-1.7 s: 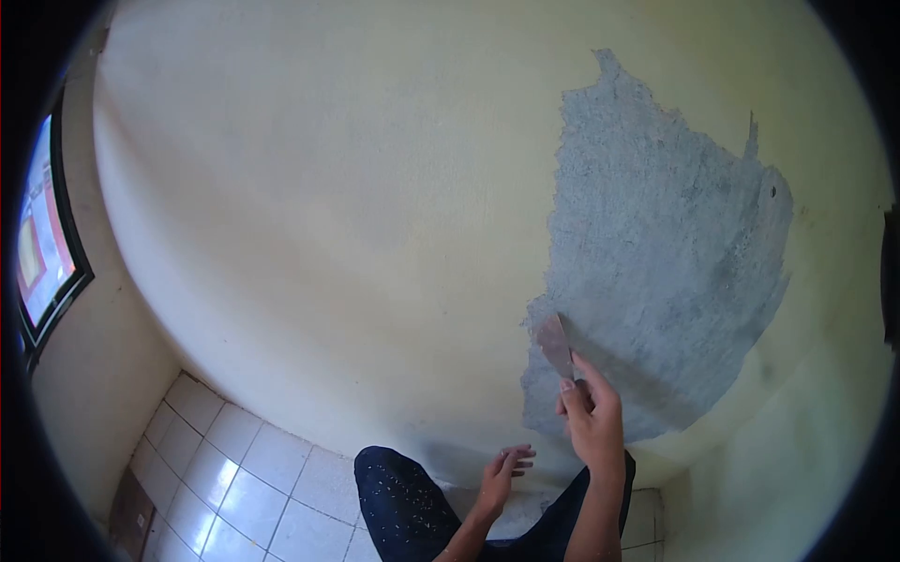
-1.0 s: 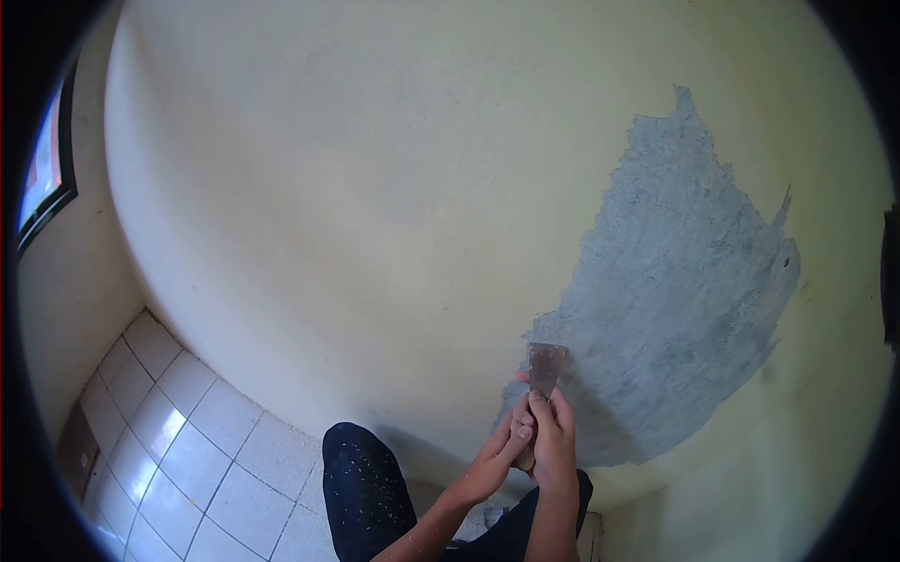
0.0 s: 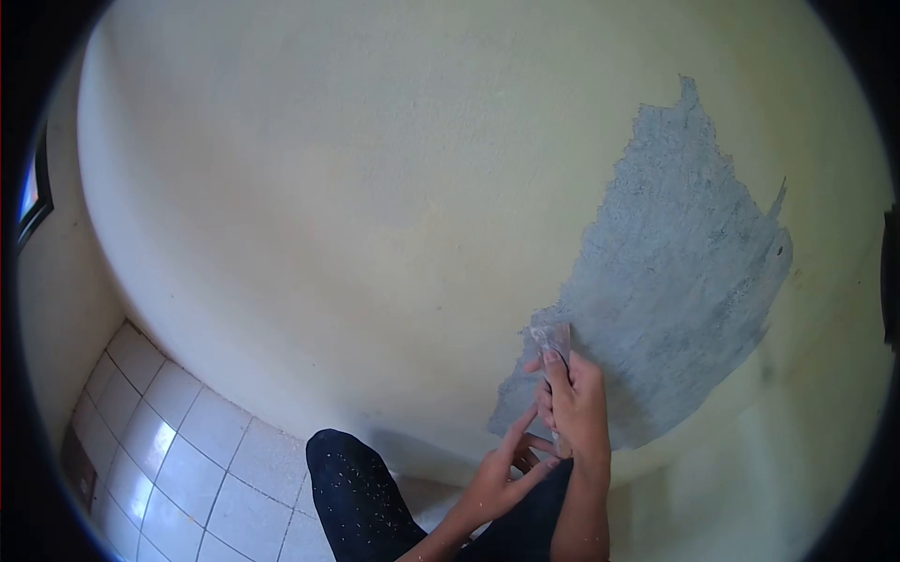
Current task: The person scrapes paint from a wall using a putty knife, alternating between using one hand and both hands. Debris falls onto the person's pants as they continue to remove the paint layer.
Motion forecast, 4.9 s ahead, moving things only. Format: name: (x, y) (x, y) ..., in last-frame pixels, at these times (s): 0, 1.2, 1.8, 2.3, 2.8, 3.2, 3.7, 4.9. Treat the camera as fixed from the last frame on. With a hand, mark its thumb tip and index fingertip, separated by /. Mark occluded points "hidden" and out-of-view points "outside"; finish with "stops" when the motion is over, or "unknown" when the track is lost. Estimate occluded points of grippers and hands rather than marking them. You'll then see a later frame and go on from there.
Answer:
metal putty knife with wooden handle: (555, 365) (574, 362) (551, 358) (559, 353) (539, 346) (524, 341) (565, 362) (528, 462)
left hand: (551, 461)/(535, 404) (521, 444)/(532, 425) (532, 448)/(545, 433) (517, 440)/(530, 426) (527, 443)/(538, 430) (525, 446)/(539, 433) (531, 447)/(545, 436) (518, 449)/(518, 432)
right hand: (555, 352)/(537, 373) (556, 348)/(544, 369) (542, 347)/(535, 369) (550, 346)/(543, 373) (534, 340)/(527, 366) (519, 334)/(513, 362) (553, 353)/(546, 379) (521, 460)/(521, 452)

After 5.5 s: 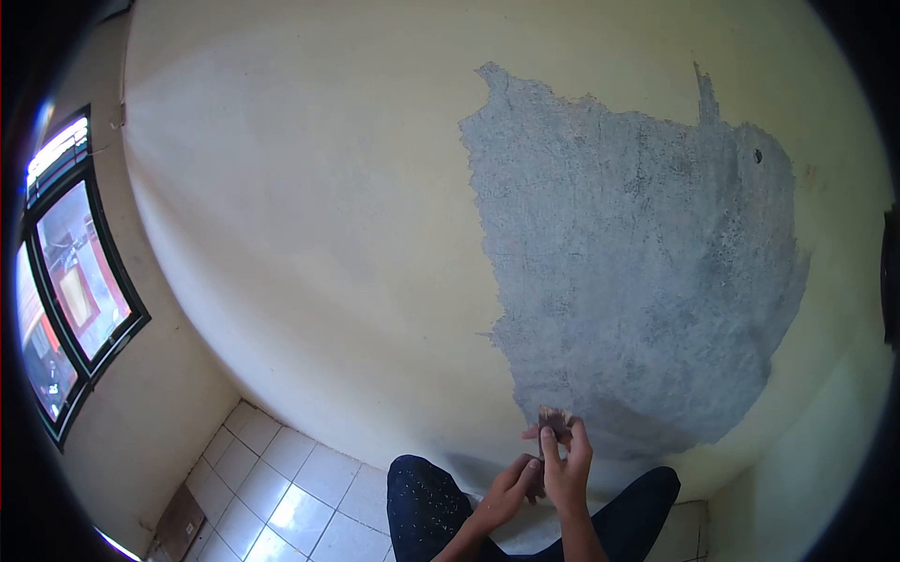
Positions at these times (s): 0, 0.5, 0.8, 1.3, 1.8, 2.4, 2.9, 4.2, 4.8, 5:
metal putty knife with wooden handle: (551, 438) (515, 364) (536, 362) (525, 350) (514, 335) (526, 345) (518, 338) (521, 302) (501, 296) (491, 289)
left hand: (535, 465)/(543, 466) (513, 402)/(532, 402) (545, 394)/(561, 378) (534, 380)/(557, 372) (532, 374)/(557, 363) (538, 377)/(565, 372) (527, 369)/(557, 362) (552, 436)/(573, 443) (547, 435)/(566, 440) (541, 429)/(560, 434)
right hand: (546, 431)/(548, 421) (514, 361)/(496, 364) (526, 353)/(526, 377) (510, 338)/(519, 365) (501, 331)/(516, 359) (515, 337)/(526, 366) (507, 329)/(523, 358) (516, 301)/(540, 334) (494, 295)/(524, 325) (487, 293)/(516, 322)

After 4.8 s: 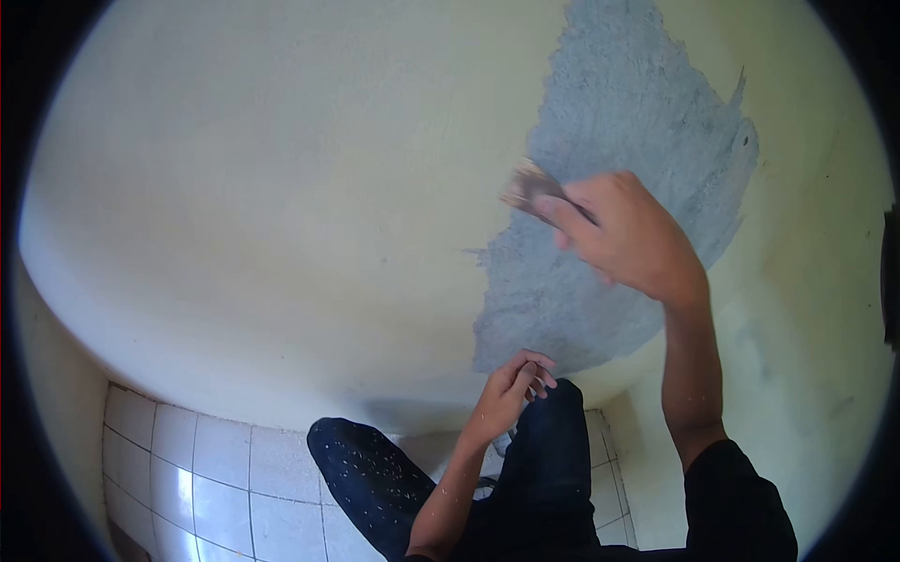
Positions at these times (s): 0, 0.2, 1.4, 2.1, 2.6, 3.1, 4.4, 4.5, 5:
metal putty knife with wooden handle: (551, 204) (537, 193) (629, 160) (563, 124) (589, 115) (644, 70) (639, 53) (612, 81) (611, 77)
left hand: (532, 363)/(550, 366) (521, 358)/(540, 360) (537, 369)/(545, 370) (547, 381)/(549, 377) (545, 378)/(548, 374) (538, 375)/(542, 371) (540, 385)/(539, 379) stops
right hand: (547, 202)/(577, 241) (538, 198)/(568, 237) (617, 156)/(635, 176) (575, 126)/(590, 147) (597, 110)/(618, 138) (629, 64)/(638, 47) (615, 63)/(620, 13) (603, 83)/(604, 31) (600, 77)/(596, 28)

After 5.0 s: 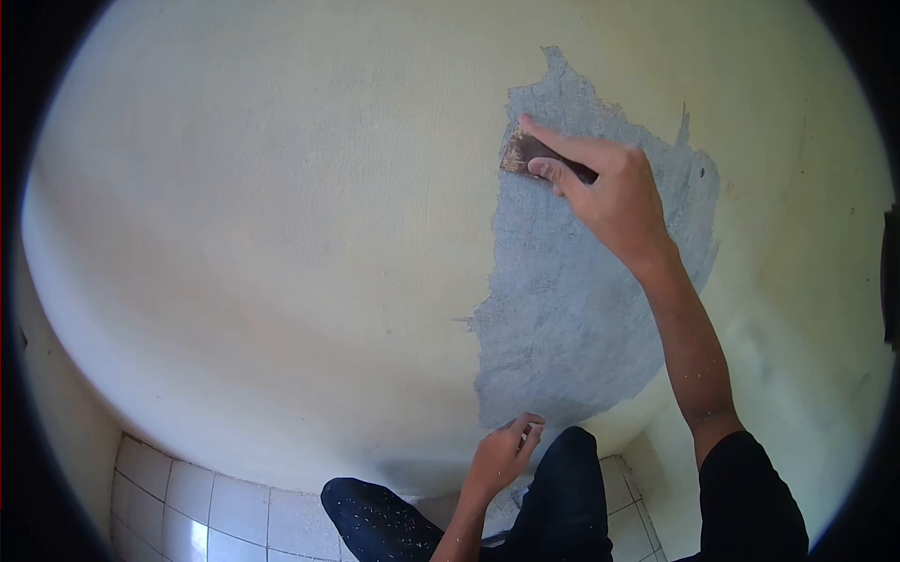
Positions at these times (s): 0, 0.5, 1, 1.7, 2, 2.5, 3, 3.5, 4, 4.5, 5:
metal putty knife with wooden handle: (548, 162) (552, 141) (558, 143) (604, 167) (566, 181) (546, 166) (544, 169) (544, 185) (547, 174) (546, 191) (550, 191)
right hand: (540, 163)/(531, 121) (539, 152)/(535, 105) (558, 143)/(558, 121) (585, 153)/(581, 151) (542, 165)/(552, 144) (533, 157)/(527, 153) (530, 164)/(527, 161) (532, 177)/(527, 173) (532, 173)/(526, 168) (531, 184)/(525, 180) (529, 190)/(525, 186)

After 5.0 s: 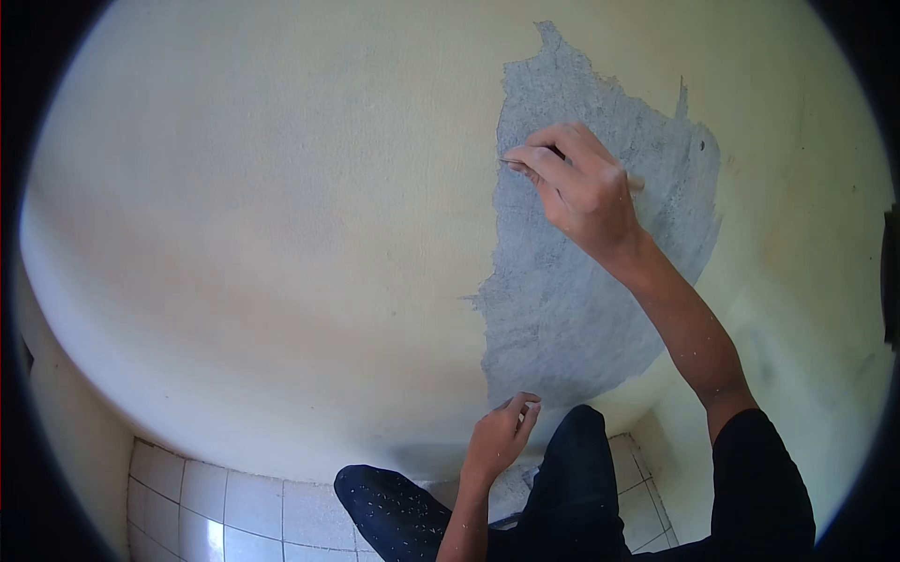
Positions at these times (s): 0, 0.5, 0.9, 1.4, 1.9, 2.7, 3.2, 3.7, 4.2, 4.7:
metal putty knife with wooden handle: (550, 164) (544, 158) (541, 171) (543, 181) (550, 165) (546, 384) (511, 341) (534, 256) (545, 269) (566, 216)
left hand: (536, 408)/(534, 402) (528, 404)/(527, 398) (530, 405)/(528, 399) (525, 406)/(524, 402) (524, 405)/(523, 399) (553, 417)/(557, 402) (510, 360)/(530, 360) (525, 277)/(554, 299) (534, 283)/(554, 291) (561, 236)/(587, 247)
right hand: (529, 164)/(525, 159) (533, 162)/(525, 154) (532, 174)/(522, 165) (531, 182)/(522, 176) (537, 153)/(531, 146) (541, 351)/(536, 350) (509, 313)/(483, 324) (540, 229)/(508, 253) (547, 243)/(518, 267) (556, 189)/(548, 230)

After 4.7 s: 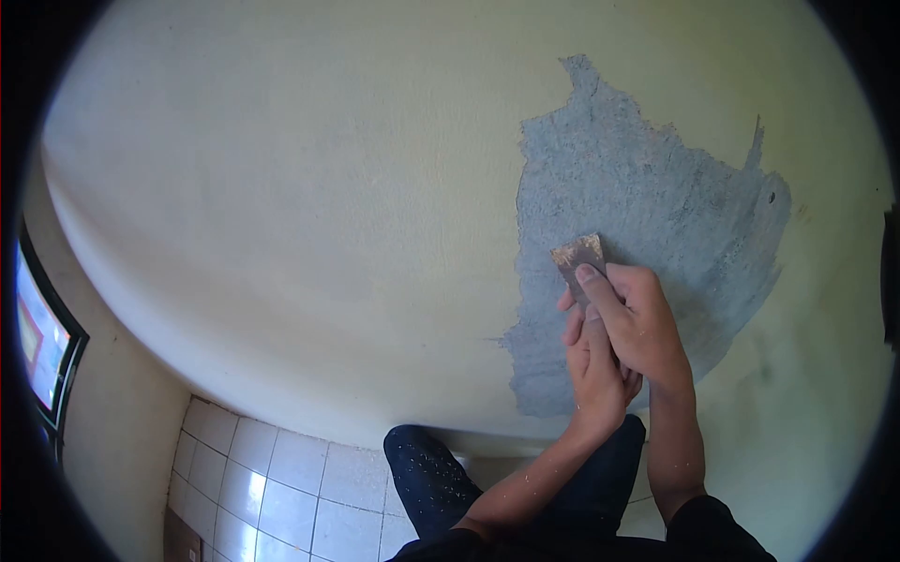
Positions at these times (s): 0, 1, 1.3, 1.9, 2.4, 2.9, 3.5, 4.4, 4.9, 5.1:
metal putty knife with wooden handle: (592, 288) (571, 271) (536, 308) (524, 371) (515, 359) (518, 377) (514, 368) (524, 362) stops
left hand: (585, 306)/(612, 320) (566, 294)/(588, 294) (527, 321)/(553, 344) (519, 379)/(537, 400) (512, 370)/(524, 383) (513, 380)/(526, 391) (510, 374)/(525, 382) (524, 375)/(540, 389) (520, 371)/(539, 378) (521, 376)/(540, 385)
right hand: (581, 266)/(569, 304) (557, 255)/(551, 293) (537, 290)/(503, 304) (525, 350)/(500, 366) (516, 342)/(494, 364) (516, 354)/(497, 375) (514, 342)/(495, 365) (527, 339)/(506, 362) stops

